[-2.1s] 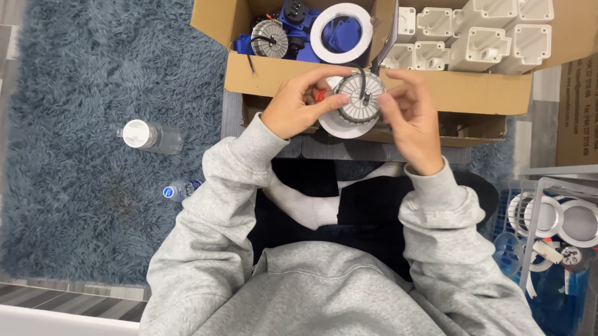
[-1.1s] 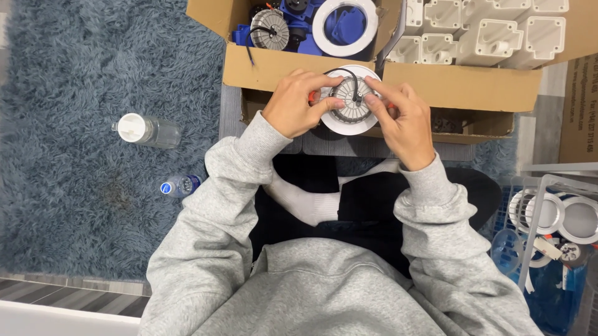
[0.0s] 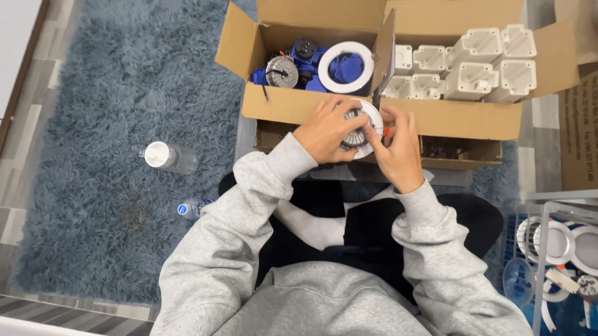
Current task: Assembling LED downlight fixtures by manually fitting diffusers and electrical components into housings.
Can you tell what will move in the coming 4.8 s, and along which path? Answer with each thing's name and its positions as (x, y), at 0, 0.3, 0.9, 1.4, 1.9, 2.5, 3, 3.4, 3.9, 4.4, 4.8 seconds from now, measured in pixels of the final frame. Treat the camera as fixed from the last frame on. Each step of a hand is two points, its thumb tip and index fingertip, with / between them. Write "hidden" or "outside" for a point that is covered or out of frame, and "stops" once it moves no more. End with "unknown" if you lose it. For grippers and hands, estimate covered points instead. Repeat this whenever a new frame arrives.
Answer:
round downlight with finned back, white rim and orange clips: (359, 129) (373, 160) (379, 217) (374, 221) (374, 237) (408, 249) (595, 268) (589, 260) (575, 254) (574, 232) (574, 232)
left hand: (354, 152)/(368, 123) (369, 187)/(377, 154) (382, 245)/(375, 192) (379, 241)/(375, 199) (375, 250)/(375, 219) (381, 264)/(380, 230) (349, 243)/(351, 222) (352, 241)/(351, 218) (348, 242)/(346, 219) (354, 236)/(351, 215) (354, 231)/(352, 214)
right hand: (365, 128)/(384, 108) (398, 161)/(415, 132) (393, 240)/(399, 169) (391, 238)/(394, 176) (391, 251)/(390, 193) (422, 240)/(401, 217) outside outside/(586, 274) (589, 270)/(590, 275) (589, 157)/(596, 154) (337, 84)/(334, 69)

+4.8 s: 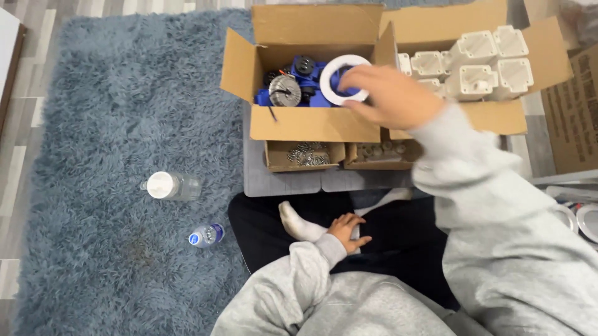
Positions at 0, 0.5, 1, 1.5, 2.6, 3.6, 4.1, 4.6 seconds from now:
white plastic trim ring: (346, 80) (342, 78) (358, 76) (375, 138) (333, 124) (365, 134) (364, 128) (370, 135)
frosted white diffuser disc: hidden hidden hidden hidden hidden hidden (386, 160) (419, 147)
left hand: (370, 239)/(365, 222) (370, 237)/(366, 222) (370, 238)/(365, 223) (387, 229)/(387, 218) (343, 154)/(330, 144) (371, 163)/(360, 149) (372, 157)/(360, 144) (374, 164)/(363, 152)
right hand: (349, 103)/(345, 89) (330, 100)/(329, 83) (381, 72)/(371, 66) (399, 138)/(399, 129) (367, 178)/(367, 159) (374, 170)/(369, 168) (397, 169)/(387, 169) (428, 148)/(432, 141)

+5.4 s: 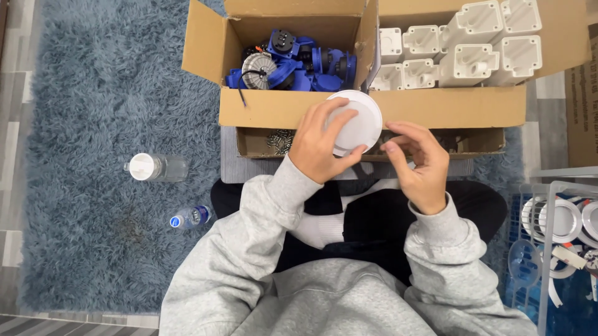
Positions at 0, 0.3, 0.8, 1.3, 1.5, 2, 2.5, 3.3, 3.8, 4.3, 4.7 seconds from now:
white plastic trim ring: (351, 122) (352, 124) (349, 126) (350, 127) (349, 127) (348, 130) (347, 132) (344, 147) (344, 147) (343, 135) (344, 132)
grey finned LED housing with black wire and orange clips: (259, 71) (259, 71) (259, 71) (259, 71) (259, 71) (260, 65) (262, 60) (351, 127) (353, 131) (348, 126) (347, 129)
left hand: (364, 143)/(355, 113) (359, 142)/(350, 110) (358, 145)/(352, 120) (355, 135)/(350, 124) (355, 135)/(349, 125) (307, 85)/(294, 59) (265, 54)/(258, 47) (337, 147)/(324, 96) (342, 128)/(328, 110) (343, 123)/(338, 103) (344, 125)/(340, 109)
right hand: (389, 142)/(390, 127) (378, 140)/(380, 129) (368, 143)/(371, 129) (365, 146)/(369, 129) (365, 146)/(369, 129) (369, 153)/(373, 135) (372, 161)/(375, 143) (386, 150)/(379, 117) (382, 122)/(384, 111) (363, 123)/(365, 106) (361, 127)/(362, 114)

